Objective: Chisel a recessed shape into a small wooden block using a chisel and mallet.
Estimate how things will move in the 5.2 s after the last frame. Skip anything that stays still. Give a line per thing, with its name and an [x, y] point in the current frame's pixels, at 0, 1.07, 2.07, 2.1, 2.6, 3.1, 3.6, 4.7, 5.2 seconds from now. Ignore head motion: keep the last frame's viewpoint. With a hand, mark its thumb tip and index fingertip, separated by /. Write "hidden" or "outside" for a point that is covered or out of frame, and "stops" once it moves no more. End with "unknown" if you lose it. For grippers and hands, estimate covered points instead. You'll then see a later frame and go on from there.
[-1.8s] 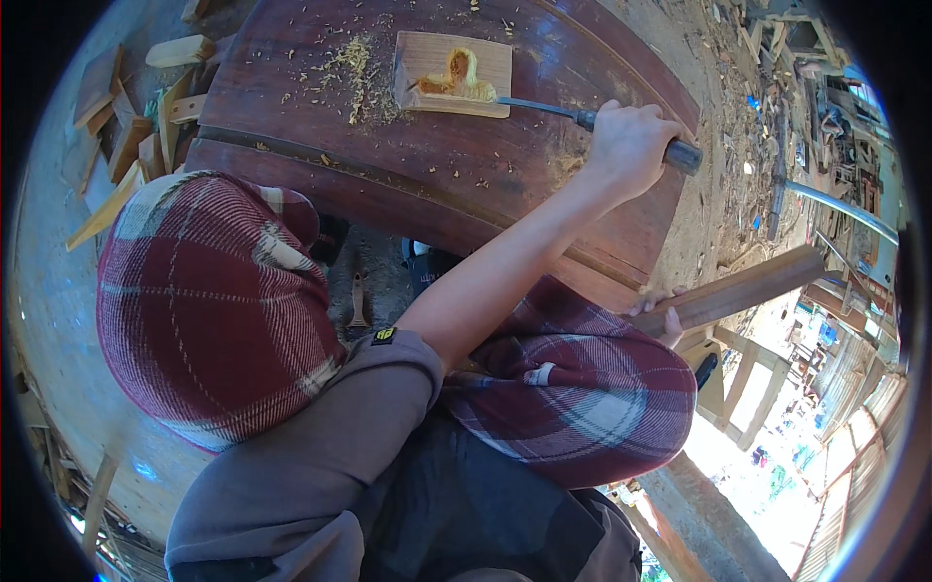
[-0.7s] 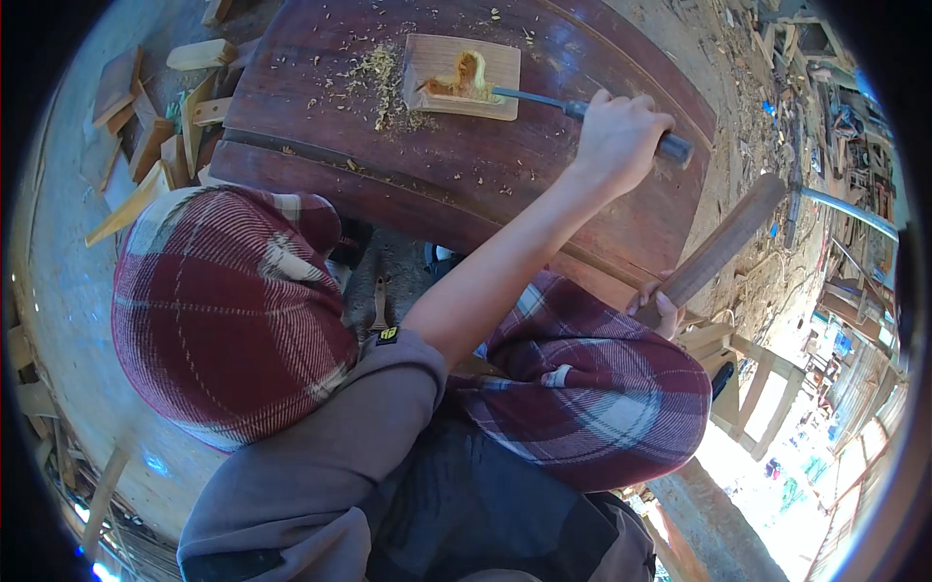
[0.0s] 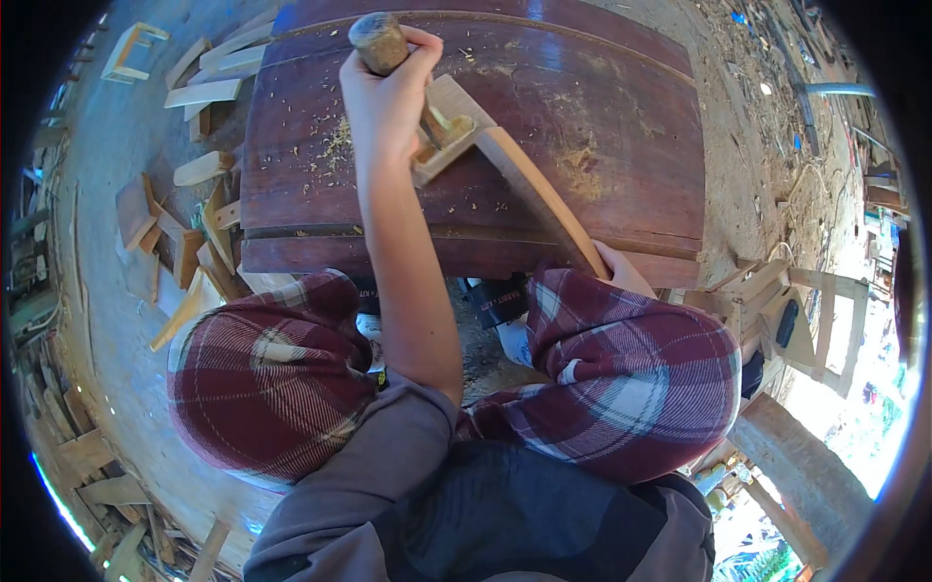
chisel with dark handle: [400, 80] [569, 143] [565, 148] [567, 147] [568, 144] [567, 141] [568, 142] [569, 128] [563, 132]
long wooden stick mallet: [546, 204] [678, 191] [755, 215] [757, 217] [754, 214] [770, 225] [690, 193] [714, 198] [718, 195]
small wooden block with carved recess: [444, 128] [425, 138] stops
left hand: [441, 46]/[432, 43] [635, 179]/[636, 170] [632, 183]/[639, 169] [633, 183]/[640, 169] [633, 181]/[642, 164] [634, 176]/[643, 163] [633, 176]/[639, 167] [636, 160]/[644, 148] [629, 159]/[637, 147]
right hand: [573, 280]/[576, 248] [665, 270]/[652, 240] [684, 283]/[693, 247] [686, 283]/[695, 248] [684, 284]/[694, 249] [681, 286]/[697, 250] [630, 268]/[659, 237] [647, 262]/[663, 240] [649, 263]/[663, 239]

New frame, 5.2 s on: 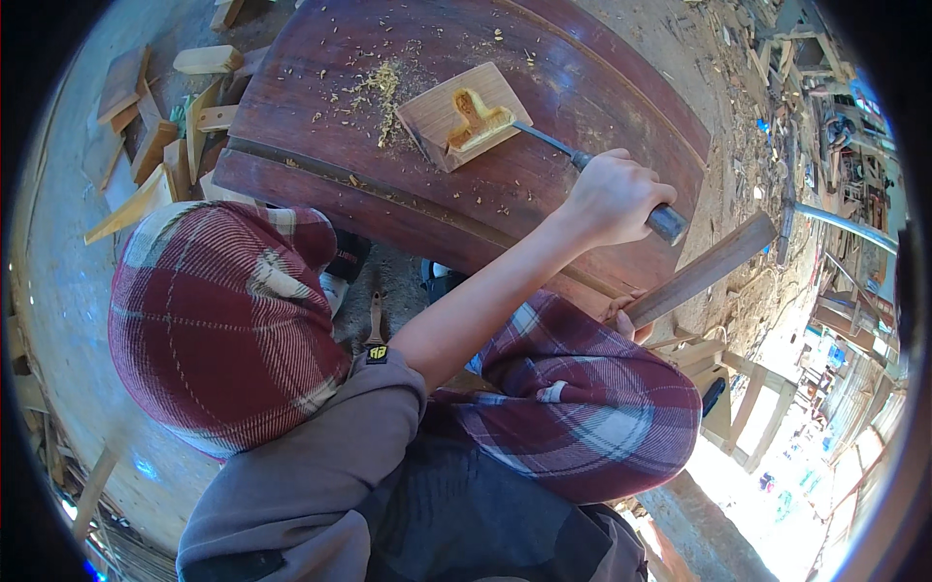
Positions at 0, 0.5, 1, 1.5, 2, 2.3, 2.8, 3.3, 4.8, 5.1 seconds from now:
chisel with dark handle: [597, 169] [597, 171] [596, 172] [593, 170] [593, 171] [594, 173] [585, 166] [600, 172] [589, 144] [568, 118]
long wooden stick mallet: [700, 274] [701, 273] [702, 274] [703, 274] [703, 275] [705, 276] [713, 297] [693, 258] [559, 233] [611, 211]
right hand: [620, 310]/[637, 293] [621, 310]/[638, 292] [623, 310]/[637, 293] [624, 312]/[639, 293] [624, 312]/[638, 294] [624, 314]/[640, 294] [610, 304]/[640, 293] [624, 301]/[645, 284] [589, 311]/[604, 251] [600, 268]/[633, 222]

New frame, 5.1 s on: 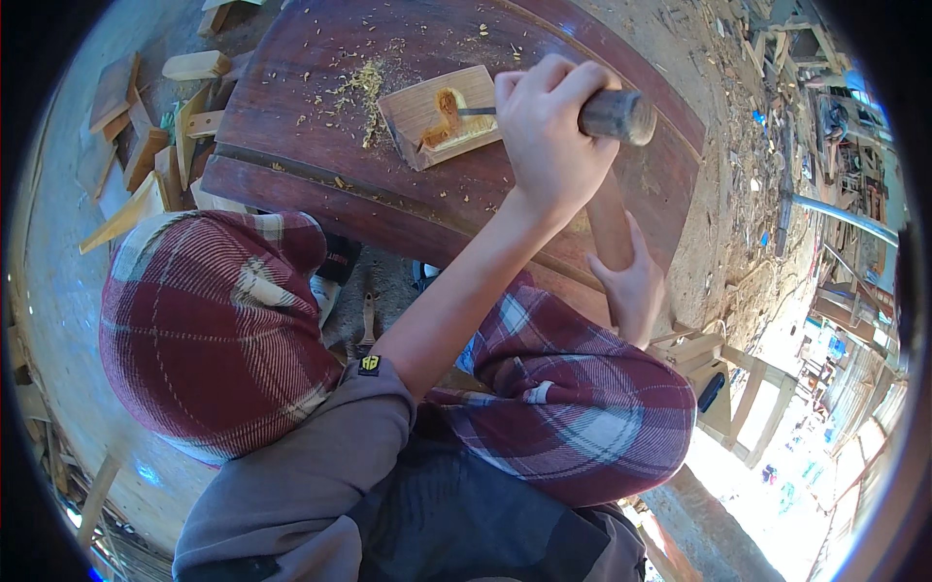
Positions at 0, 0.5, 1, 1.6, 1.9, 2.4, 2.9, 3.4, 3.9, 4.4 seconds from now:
chisel with dark handle: [553, 112] [545, 102] [564, 114] [600, 162] [596, 167] [597, 168] [601, 138] [599, 154] [589, 157] [590, 149]
long wooden stick mallet: [604, 207] [576, 208] [574, 218] [628, 207] [629, 215] [656, 227] [680, 238] [720, 275] [685, 255] [690, 243]
left hand: [613, 102]/[610, 97] [597, 98]/[593, 84] [622, 122]/[623, 113] [659, 199]/[676, 186] [654, 199]/[670, 189] [661, 192]/[667, 189] [667, 148]/[676, 139] [663, 173]/[667, 173] [650, 169]/[652, 174] [656, 165]/[657, 171]
right hand: [594, 264]/[627, 218] [583, 272]/[606, 219] [581, 289]/[605, 239] [600, 279]/[638, 252] [601, 280]/[638, 255] [618, 288]/[657, 272] [639, 302]/[678, 292] [668, 301]/[679, 285] [657, 290]/[656, 278] [645, 286]/[651, 272]

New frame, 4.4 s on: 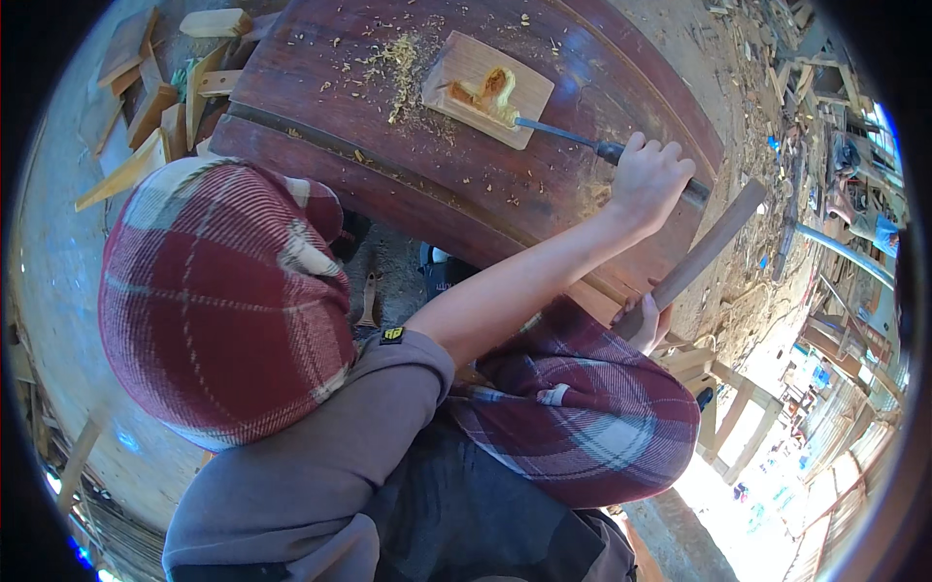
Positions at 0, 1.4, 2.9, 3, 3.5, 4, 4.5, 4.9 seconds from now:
chisel with dark handle: [613, 153] [604, 156] [580, 139] [578, 138] [556, 105] [579, 105] [590, 88] outside
long wooden stick mallet: [699, 258] [683, 241] [680, 245] [682, 243] [665, 227] [665, 222] [633, 210] hidden
left hand: [676, 178]/[677, 184] [673, 188]/[683, 187] [639, 164]/[645, 166] [641, 162]/[648, 162] [624, 122]/[637, 114] [643, 129]/[656, 120] [610, 90]/[611, 74] outside
right hand: [652, 294]/[657, 281] [648, 301]/[654, 289] [622, 291]/[628, 275] [628, 292]/[634, 275] [614, 292]/[621, 273] [617, 294]/[625, 277] [587, 285]/[613, 267] unknown

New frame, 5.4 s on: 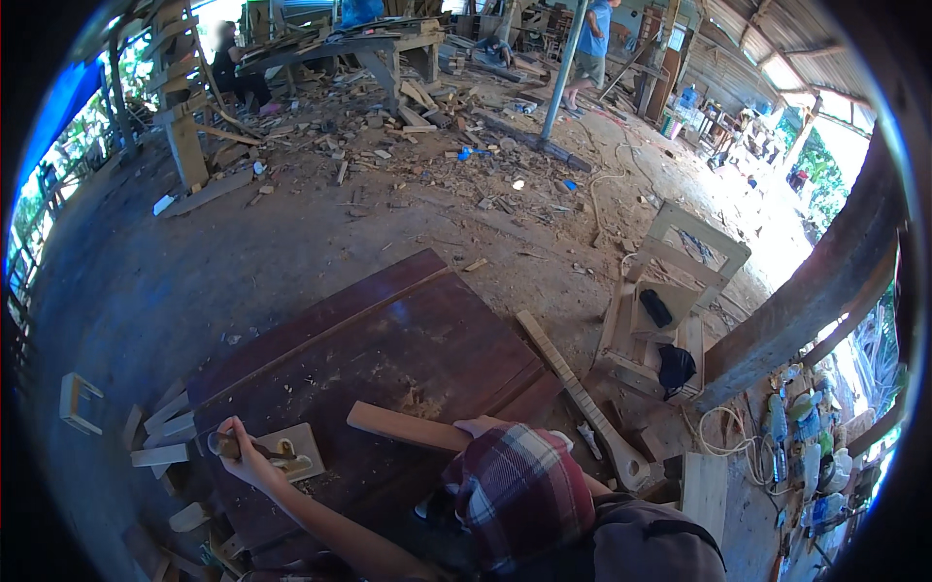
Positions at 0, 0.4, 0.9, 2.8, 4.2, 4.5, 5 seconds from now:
chisel with dark handle: [240, 448] [246, 436] [282, 415] [273, 429] [304, 399] [322, 407] [366, 395]
small wooden block with carved recess: [290, 454] [304, 450] [329, 438] [338, 434] [342, 433] [335, 449] [332, 442]
left hand: [234, 422]/[230, 422] [245, 408]/[243, 409] [284, 387]/[283, 389] [272, 404]/[269, 402] [310, 386]/[299, 379] [328, 391]/[313, 383] [395, 367]/[383, 357]

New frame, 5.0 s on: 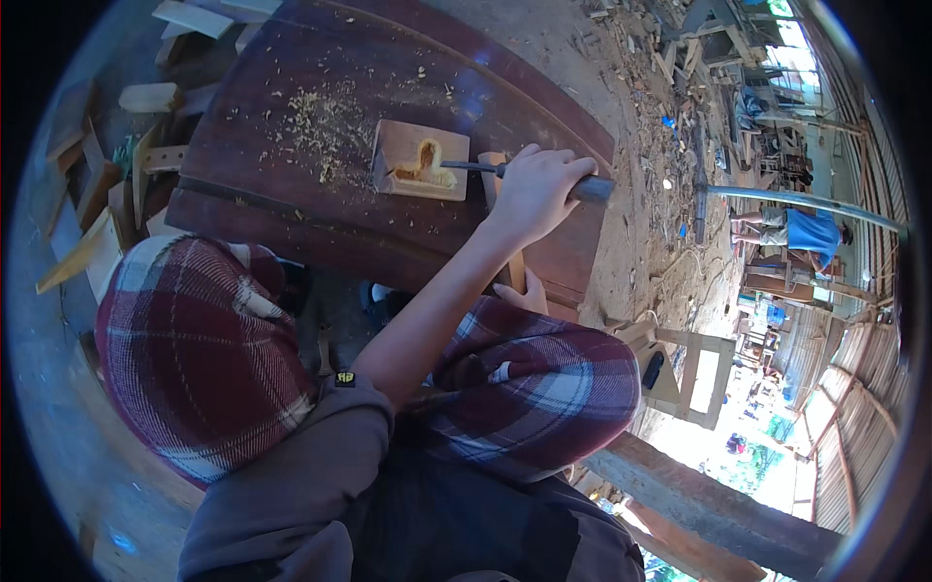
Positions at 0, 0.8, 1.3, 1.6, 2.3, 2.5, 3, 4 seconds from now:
chisel with dark handle: [524, 175] [540, 189] [541, 190] [547, 192] [531, 195] [541, 177] [539, 173] [541, 195]
long wooden stick mallet: [505, 226] [508, 220] [511, 218] [661, 272] [623, 245] [676, 261] [657, 236] [627, 237]
left hand: [577, 193]/[588, 179] [587, 207]/[597, 193] [588, 206]/[599, 190] [594, 206]/[602, 198] [579, 202]/[586, 199] [589, 186]/[599, 177] [587, 186]/[594, 173] [585, 208]/[599, 194]
right hand: [496, 288]/[505, 269] [502, 288]/[510, 269] [505, 283]/[509, 270] [607, 300]/[600, 292] [577, 304]/[592, 295] [619, 308]/[624, 296] [605, 293]/[610, 282] [577, 296]/[590, 290]

